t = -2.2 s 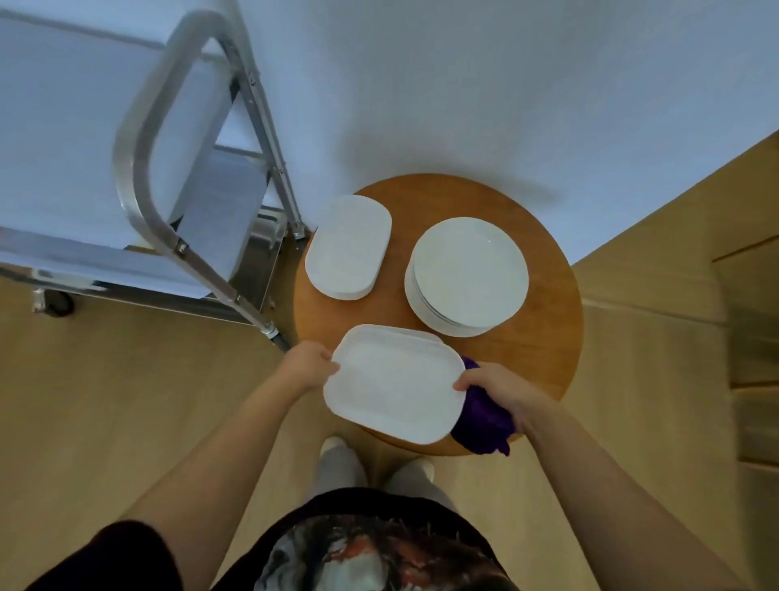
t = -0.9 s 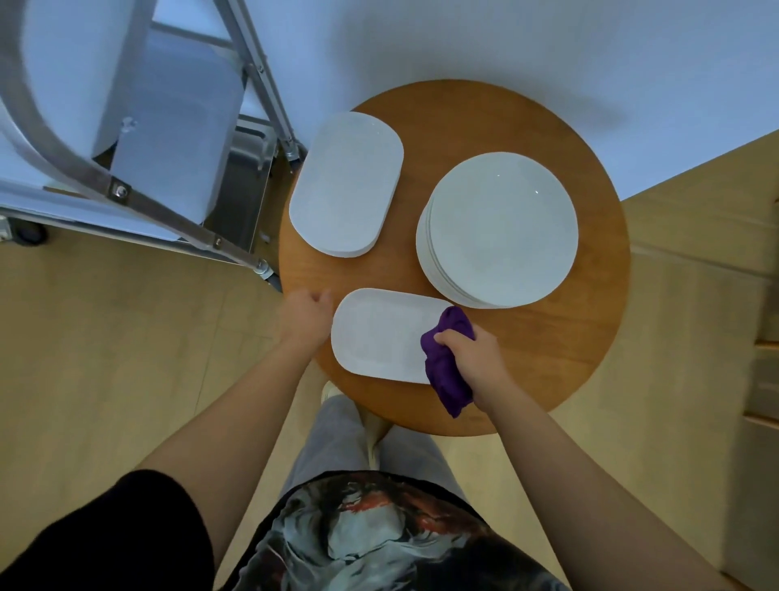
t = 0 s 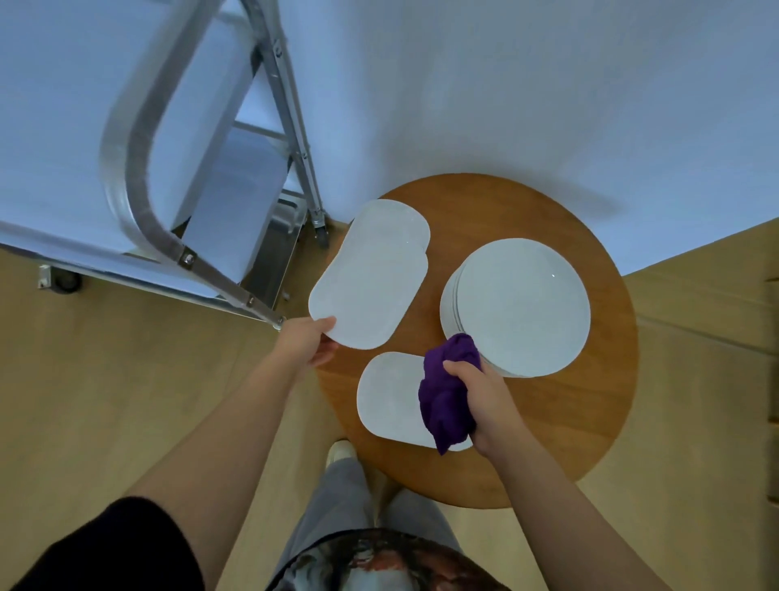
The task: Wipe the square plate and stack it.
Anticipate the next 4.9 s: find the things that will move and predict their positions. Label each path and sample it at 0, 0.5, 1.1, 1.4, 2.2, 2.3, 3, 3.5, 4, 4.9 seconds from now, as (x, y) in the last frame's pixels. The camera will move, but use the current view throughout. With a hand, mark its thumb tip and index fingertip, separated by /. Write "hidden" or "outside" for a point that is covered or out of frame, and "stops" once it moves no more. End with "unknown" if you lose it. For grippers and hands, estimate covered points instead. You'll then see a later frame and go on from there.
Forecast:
purple cloth: (447, 392) (563, 432) (725, 472) (604, 428) (545, 506) (573, 510) (694, 451) (616, 572) outside (617, 448)
white rounded rectangular plate: (368, 285) (453, 369) (506, 396) (523, 447) (558, 403) (560, 411) (529, 414) (575, 572) (555, 487) (603, 348)
left hand: (333, 317)/(332, 323) (379, 396)/(389, 402) (391, 364)/(423, 376) (451, 407)/(488, 411) (430, 351)/(460, 367) (442, 353)/(471, 365) (466, 339)/(465, 352) (562, 494)/(546, 452) (529, 391)/(509, 405) (512, 406)/(565, 419)
right hand: (439, 362)/(447, 351) (545, 395)/(546, 374) (692, 461)/(709, 407) (575, 377)/(642, 334) (498, 590)/(468, 526) outside/(493, 524) (672, 491)/(688, 419) (520, 490)/(544, 481) outside/(689, 506) (698, 403)/(643, 372)

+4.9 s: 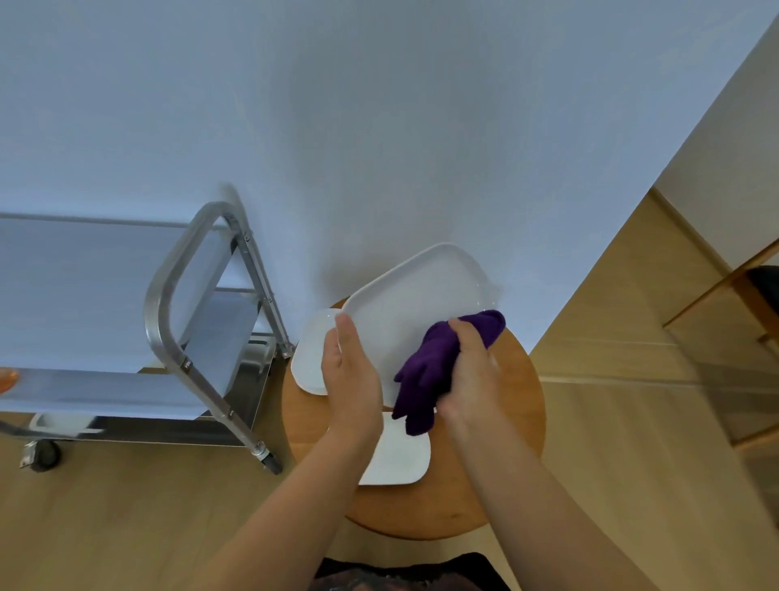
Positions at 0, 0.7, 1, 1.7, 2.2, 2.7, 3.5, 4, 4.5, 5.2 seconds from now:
purple cloth: (436, 366) (432, 337) (415, 355) (489, 373) (461, 337) (408, 327) (447, 403) (461, 425) (435, 418) (409, 427)
white rounded rectangular plate: (416, 319) (370, 293) (376, 282) (408, 350) (417, 342) (403, 318) (391, 350) (390, 437) (375, 455) (378, 455)
left hand: (336, 310)/(359, 314) (312, 258)/(314, 255) (323, 256)/(320, 255) (380, 343)/(370, 318) (373, 282)/(374, 329) (324, 268)/(351, 289) (442, 380)/(412, 379) (327, 413)/(328, 413) (320, 442)/(326, 445) (312, 397)/(314, 410)
right hand: (443, 320)/(441, 328) (419, 297)/(439, 299) (420, 315)/(426, 320) (465, 346)/(460, 354) (476, 290)/(477, 281) (389, 333)/(389, 302) (424, 346)/(417, 342) (428, 397)/(418, 389) (417, 399)/(421, 390) (394, 412)/(397, 401)

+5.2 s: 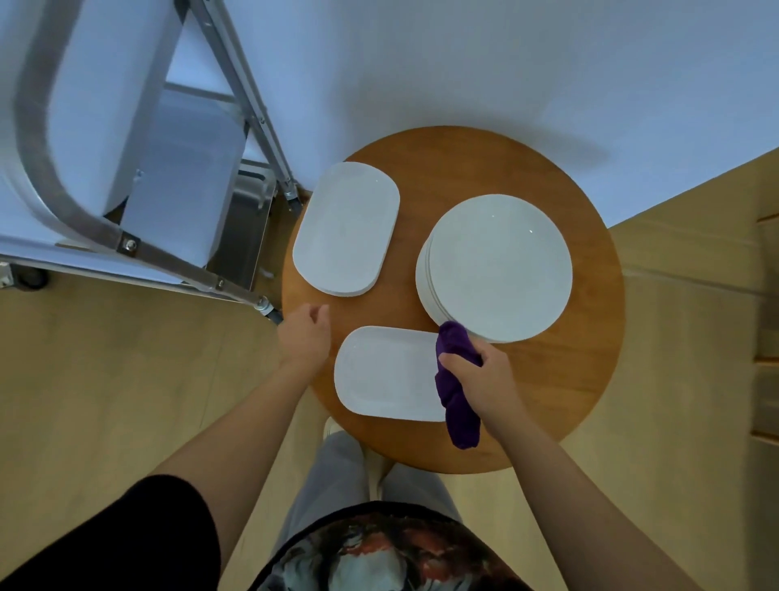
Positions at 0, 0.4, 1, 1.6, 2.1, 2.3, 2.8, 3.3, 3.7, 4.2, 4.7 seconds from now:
purple cloth: (456, 385) (432, 360) (440, 361) (505, 449) (660, 392) (675, 321) (433, 425) outside (687, 493) (524, 461) outside
white rounded rectangular plate: (346, 227) (346, 228) (343, 239) (434, 339) (483, 353) (522, 377) (568, 381) (552, 350) (517, 357) (532, 350) (572, 346)
left hand: (322, 303)/(324, 321) (312, 270)/(308, 293) (289, 270)/(302, 271) (310, 320)/(351, 307) (358, 324)/(400, 306) (402, 347)/(441, 323) (356, 406)/(462, 332) (458, 326)/(494, 309) (429, 331)/(457, 292) (480, 324)/(472, 311) (476, 407)/(495, 351)
right hand: (437, 356)/(446, 345) (415, 332)/(423, 324) (437, 316)/(442, 310) (503, 376)/(510, 357) (637, 405)/(695, 287) (609, 336)/(742, 260) (390, 463)/(403, 365) outside (742, 471)/(709, 421) (428, 524)/(478, 393) outside

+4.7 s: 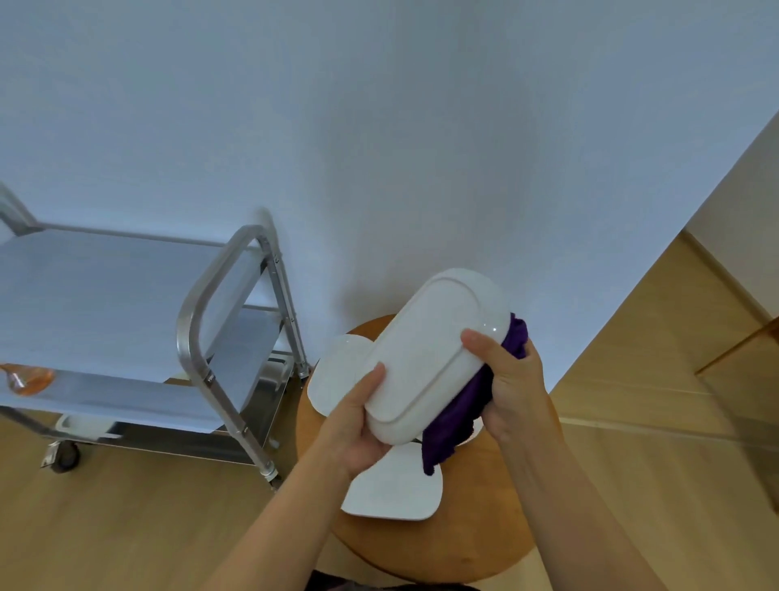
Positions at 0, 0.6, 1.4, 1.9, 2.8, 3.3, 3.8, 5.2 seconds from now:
purple cloth: (469, 402) (474, 302) (461, 356) (509, 336) (464, 352) (484, 381) (503, 410) (436, 482)
white rounded rectangular plate: (432, 356) (408, 381) (395, 385) (414, 330) (398, 345) (482, 347) (424, 377) (391, 492)
left hand: (389, 369)/(404, 365) (395, 375)/(400, 351) (370, 376)/(390, 348) (381, 336)/(377, 295) (389, 284)/(396, 285) (507, 366)/(511, 370) (435, 383)/(418, 343) (344, 465)/(333, 482)
right hand: (457, 336)/(469, 313) (471, 279)/(483, 248) (429, 371)/(423, 326) (497, 300)/(502, 302) (442, 336)/(460, 321) unknown

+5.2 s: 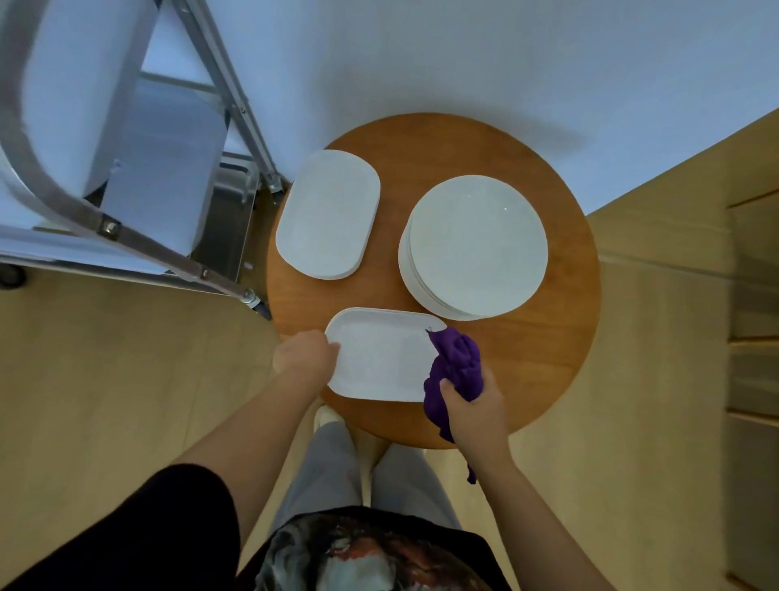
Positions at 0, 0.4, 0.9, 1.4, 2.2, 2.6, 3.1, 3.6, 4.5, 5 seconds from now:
purple cloth: (453, 380) (440, 361) (420, 338) (430, 344) (408, 336) (418, 324) (501, 352) (670, 310) (540, 384) (568, 357)
white rounded rectangular plate: (329, 213) (329, 213) (326, 214) (323, 217) (328, 214) (332, 222) (416, 292) (475, 338) (513, 305) (529, 318)
left hand: (333, 337)/(320, 356) (313, 291)/(311, 320) (299, 263)/(303, 278) (293, 266)/(302, 277) (313, 261)/(313, 268) (295, 265)/(301, 257) (313, 292)/(327, 295) (354, 265)/(369, 263) (318, 212)/(383, 223) (317, 200)/(384, 224)
right hand: (440, 376)/(457, 353) (427, 358)/(445, 335) (405, 339)/(425, 314) (415, 343)/(436, 324) (396, 326)/(410, 307) (414, 295)/(420, 288) (480, 315)/(496, 291) (595, 313)/(631, 244) (427, 517)/(409, 439) (512, 427)/(488, 381)

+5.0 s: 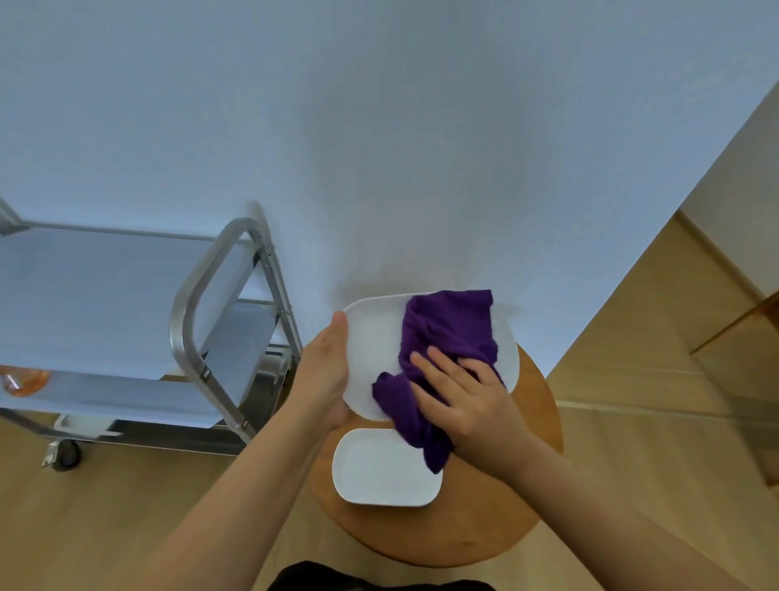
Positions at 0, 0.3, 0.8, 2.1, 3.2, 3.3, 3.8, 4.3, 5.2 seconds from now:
purple cloth: (438, 363) (461, 358) (443, 368) (391, 451) (441, 341) (460, 352) (506, 329) (513, 329) (478, 337)
white rounded rectangular plate: (426, 356) (411, 334) (388, 326) (472, 383) (395, 381) (383, 367) (401, 336) (427, 326) (399, 341)
left hand: (335, 306)/(360, 320) (347, 296)/(365, 311) (351, 318)/(356, 321) (412, 353)/(412, 328) (393, 338)/(361, 322) (383, 325)/(351, 310) (357, 301)/(341, 292) (389, 326)/(376, 332) (364, 265)/(378, 271)
right hand: (422, 401)/(409, 381) (446, 371)/(444, 355) (434, 399)/(417, 381) (420, 417)/(418, 410) (413, 370)/(408, 345) (433, 370)/(425, 342) (465, 329)/(461, 310) (479, 302)/(475, 305) (448, 324)/(451, 329)

